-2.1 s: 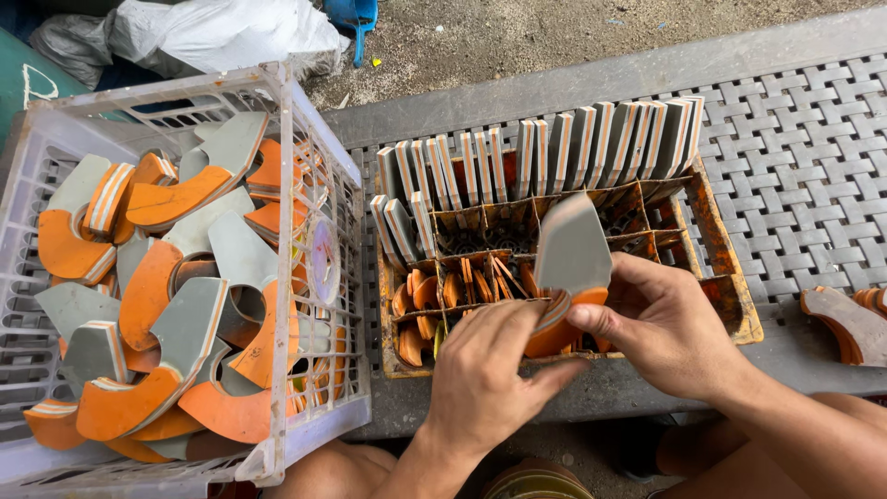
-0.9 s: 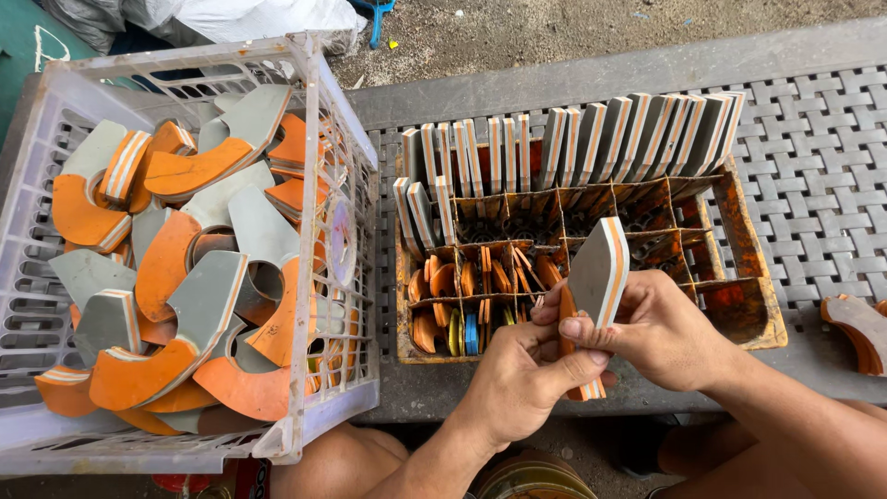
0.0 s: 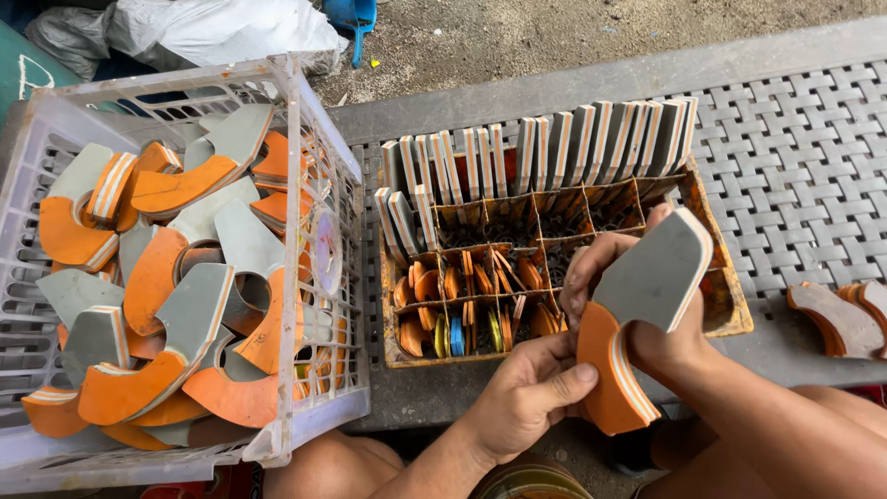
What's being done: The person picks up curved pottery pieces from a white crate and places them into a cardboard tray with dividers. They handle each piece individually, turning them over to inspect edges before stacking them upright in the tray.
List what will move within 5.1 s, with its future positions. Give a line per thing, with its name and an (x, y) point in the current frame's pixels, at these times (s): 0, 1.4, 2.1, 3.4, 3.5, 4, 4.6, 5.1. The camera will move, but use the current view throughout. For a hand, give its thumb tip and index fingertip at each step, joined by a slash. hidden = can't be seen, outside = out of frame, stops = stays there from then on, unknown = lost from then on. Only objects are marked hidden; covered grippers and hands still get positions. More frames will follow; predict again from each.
grey layered piece with orange curved handle: (631, 312) (583, 91) (162, 133) stops
grey layered curved piece: (425, 220) (425, 220) (425, 220) (395, 185) (413, 219) (478, 277) (497, 254) (527, 258)
thin orange curved piece: hidden hidden hidden hidden hidden (579, 315) (608, 307) (630, 316)
left hand: (581, 367)/(609, 354) (510, 354)/(492, 366) (489, 396)/(495, 381) (411, 204)/(397, 224) (416, 231)/(406, 232) (471, 272)/(463, 252) (479, 296)/(487, 247) (505, 296)/(518, 254)
right hand: (669, 202)/(589, 283) (493, 79)/(492, 79) (301, 124)/(322, 100) (605, 300)/(600, 279) (600, 308)/(587, 285) (582, 321)/(576, 290) (633, 311)/(624, 267) (632, 280)/(631, 268)

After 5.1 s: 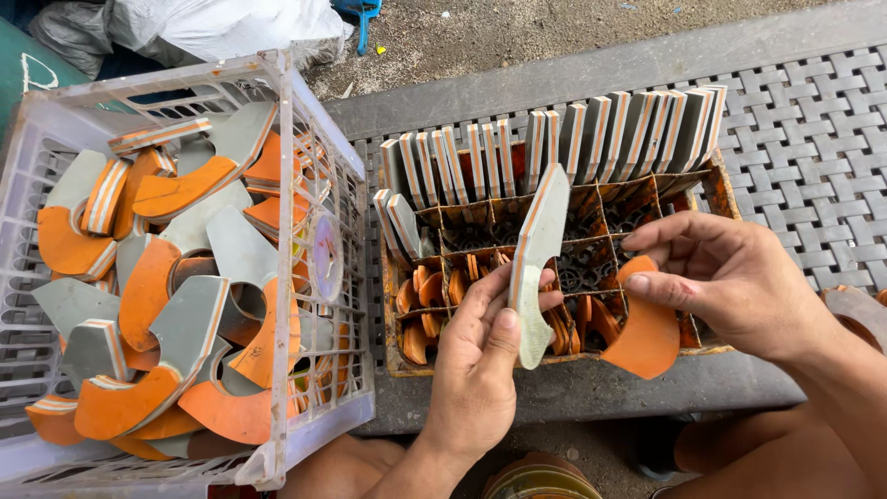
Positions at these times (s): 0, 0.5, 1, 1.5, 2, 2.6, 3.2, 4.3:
grey layered curved piece: (535, 263) (570, 262) (580, 270) (648, 308) (626, 290) (620, 298) (611, 287) (570, 279)
thin orange curved piece: (646, 322) (596, 331) (572, 326) (589, 360) (572, 335) (581, 335) (581, 328) hidden
left hand: (512, 305)/(526, 258) (583, 346)/(567, 288) (602, 360)/(571, 286) (586, 346)/(578, 315) (582, 342)/(583, 324) (590, 350)/(586, 326) (588, 352)/(588, 329) (571, 356)/(554, 339)
right hand: (649, 284)/(648, 270) (591, 324)/(605, 306) (591, 333)/(589, 304) (604, 357)/(574, 304) (602, 321)/(587, 293) (587, 329)/(574, 291) (585, 320)/(574, 301) (599, 303)/(584, 283)

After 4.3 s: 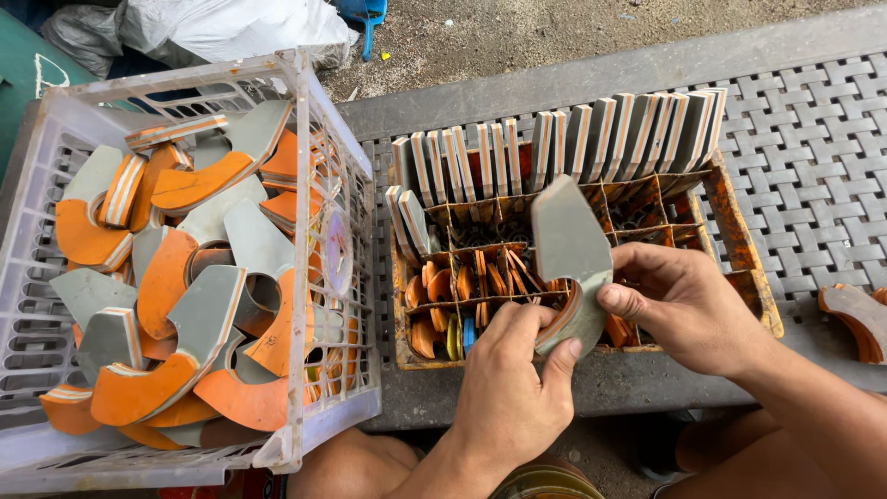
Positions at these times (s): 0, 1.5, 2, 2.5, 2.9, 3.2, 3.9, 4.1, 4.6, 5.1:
grey layered curved piece: (575, 270) (621, 296) (610, 284) (577, 281) (600, 286) (543, 268) (522, 253) (527, 257) (558, 283) (561, 281)
thin orange curved piece: hidden (579, 330) (579, 326) (574, 339) (570, 350) hidden hidden hidden hidden hidden
thin orange curved piece: hidden hidden hidden hidden hidden hidden (658, 293) (650, 302) (595, 327) (587, 333)
left hand: (577, 344)/(561, 327) (606, 343)/(610, 344) (602, 340)/(612, 336) (590, 355)/(567, 347) (602, 383)/(580, 345) (551, 324)/(550, 283) (515, 302)/(533, 273) (522, 305)/(536, 278) (569, 332)/(562, 293) (575, 330)/(565, 289)
right hand: (604, 293)/(588, 275) (587, 323)/(572, 287) (587, 311)/(576, 291) (600, 298)/(586, 291) (609, 305)/(580, 289) (631, 299)/(586, 284) (674, 255)/(661, 231) (668, 260)/(660, 237) (603, 291)/(599, 272) (595, 317)/(586, 286)

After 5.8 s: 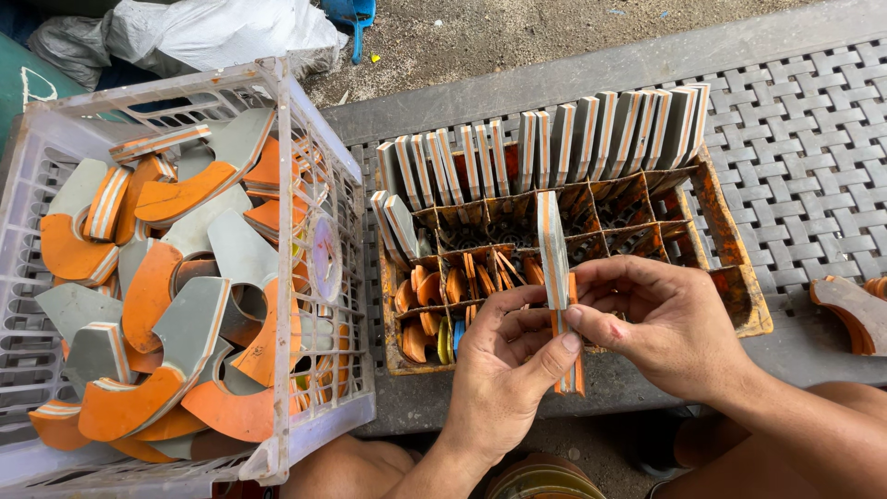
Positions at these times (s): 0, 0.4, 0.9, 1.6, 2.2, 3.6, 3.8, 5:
grey layered curved piece: (557, 288) (552, 288) (540, 280) (538, 278) (571, 306) (582, 279) (570, 268) (618, 360)
thin orange curved piece: (557, 347) (553, 346) (543, 333) (543, 333) hidden (571, 342) (564, 331) (579, 375)
thin orange curved piece: (575, 340) (572, 339) (563, 328) (563, 328) (581, 370) hidden hidden (600, 413)
left hand: (569, 338)/(554, 294) (565, 333)/(552, 297) (553, 330)/(542, 290) (552, 331)/(544, 303) (566, 352)/(566, 323) (598, 385)/(563, 343) (581, 360)/(549, 310) (531, 311)/(603, 350)
right hand: (578, 317)/(573, 283) (578, 318)/(571, 289) (572, 398)/(556, 251) (569, 400)/(562, 257) (595, 328)/(568, 284) (601, 335)/(612, 314) (585, 318)/(582, 294) (673, 326)/(587, 333)

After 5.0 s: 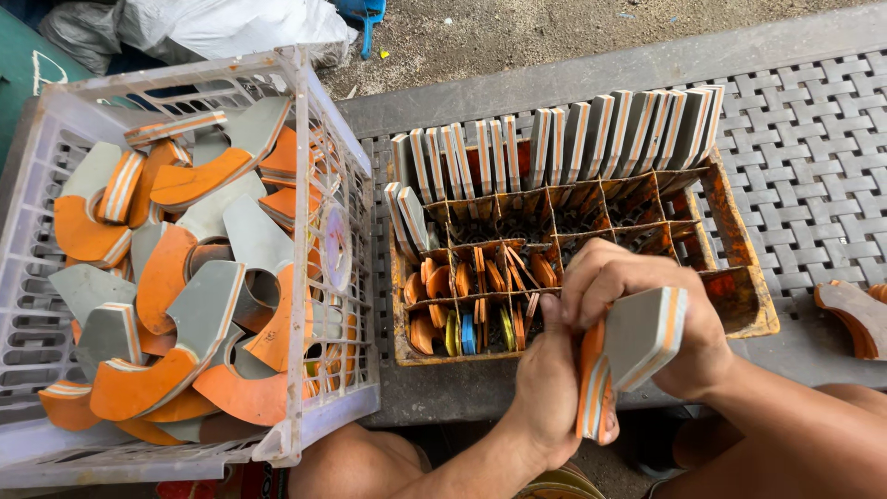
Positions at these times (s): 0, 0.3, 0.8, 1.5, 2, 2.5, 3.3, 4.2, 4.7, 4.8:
grey layered curved piece: (626, 353) (587, 352) (631, 302) (576, 291) (575, 296) (570, 262) outside (82, 369) stops
thin orange curved piece: (588, 367) (574, 387) (599, 358) (576, 351) (577, 336) (579, 320) outside (63, 398) stops
thin orange curved piece: (608, 405) (595, 410) (620, 374) (598, 347) (589, 362) hidden hidden (95, 395) stops
grey layered curved piece: (413, 219) (413, 219) (413, 219) (413, 219) (413, 219) (413, 219) hidden (407, 222) (431, 208) (433, 200)
left hand: (539, 306)/(610, 345) (575, 324)/(607, 368) (573, 333)/(616, 347) (573, 327)/(598, 315) (575, 338)/(608, 344) (580, 346)/(566, 315) (557, 350)/(552, 348) (429, 253)/(397, 267) (439, 213)/(428, 230) (440, 215)/(426, 225)
right hand: (685, 316)/(597, 325) (652, 333)/(575, 328) (708, 201)/(610, 284) (588, 318)/(567, 298) (602, 326)/(573, 300) (590, 289)/(579, 268) (46, 258)/(106, 228) (660, 264)/(654, 235) stops

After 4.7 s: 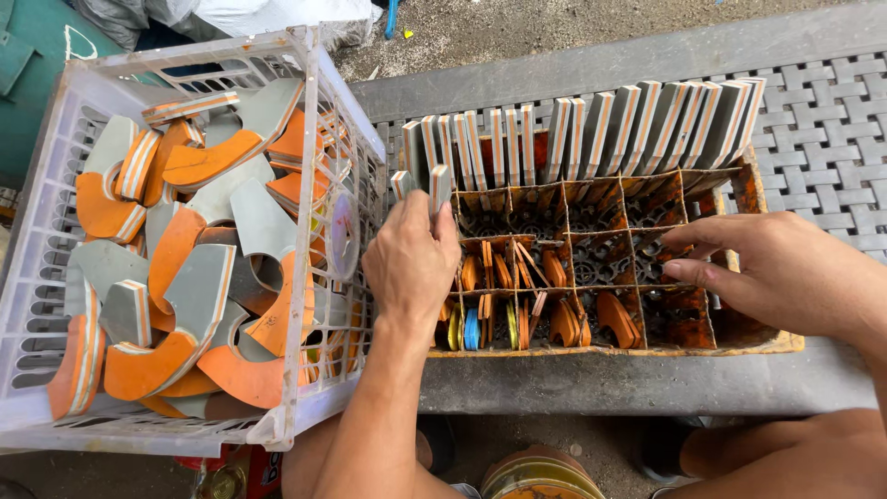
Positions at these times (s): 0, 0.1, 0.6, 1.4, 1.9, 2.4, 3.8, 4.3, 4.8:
grey layered curved piece: (439, 198) (441, 190) (620, 302) (521, 262) (526, 275) (538, 301) (644, 281) (660, 284) (655, 292)
thin orange curved piece: (618, 320) (618, 320) hidden hidden (624, 323) (635, 313) (585, 303) (588, 309) (585, 313)
left hand: (448, 204)/(436, 220) (448, 205)/(434, 215) (589, 307)/(605, 269) (526, 288)/(533, 265) (533, 300)/(541, 276) (550, 320)/(569, 316) (600, 356)/(585, 335) (617, 355)/(580, 286) (621, 360)/(586, 300)
right hand: (665, 272)/(672, 241) (669, 272)/(671, 241) (627, 323)/(638, 288) (594, 345)/(597, 316) (617, 323)/(596, 303) (678, 298)/(672, 277) (616, 307)/(605, 265) (608, 321)/(612, 257) (605, 317)/(604, 304)

